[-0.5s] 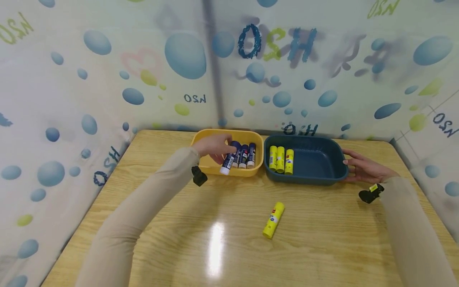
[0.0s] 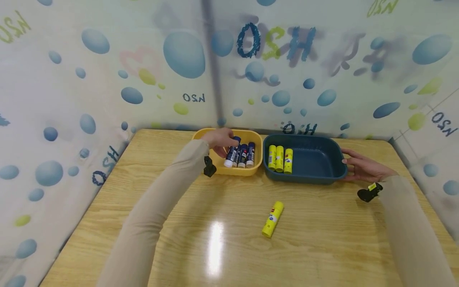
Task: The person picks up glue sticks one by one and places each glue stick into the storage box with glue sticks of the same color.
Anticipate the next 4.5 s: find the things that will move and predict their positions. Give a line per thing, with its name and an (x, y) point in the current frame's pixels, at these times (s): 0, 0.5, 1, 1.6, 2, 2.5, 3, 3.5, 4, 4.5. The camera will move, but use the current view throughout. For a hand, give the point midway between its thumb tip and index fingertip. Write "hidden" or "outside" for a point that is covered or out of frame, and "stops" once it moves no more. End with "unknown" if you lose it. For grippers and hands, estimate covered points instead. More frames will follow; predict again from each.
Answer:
left hand: (232, 144) (229, 143) (227, 146) (228, 149) (227, 146) (230, 145) (241, 150) (265, 177) (270, 201) (275, 219)

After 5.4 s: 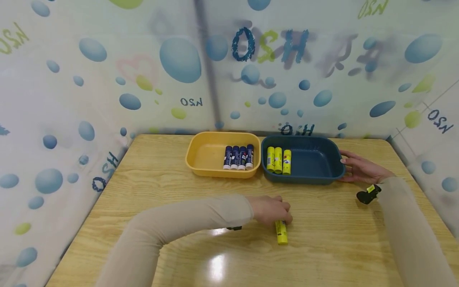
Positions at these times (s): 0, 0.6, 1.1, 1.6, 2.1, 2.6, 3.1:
yellow glue stick: (280, 227) (283, 228) (287, 224) (293, 201) (290, 174) (288, 163) (293, 163)
left hand: (276, 228) (277, 228) (282, 223) (287, 200) (285, 174) (282, 162) (289, 161)
right hand: (336, 156) (335, 156) (335, 156) (334, 156) (338, 158) (343, 160) (346, 163)

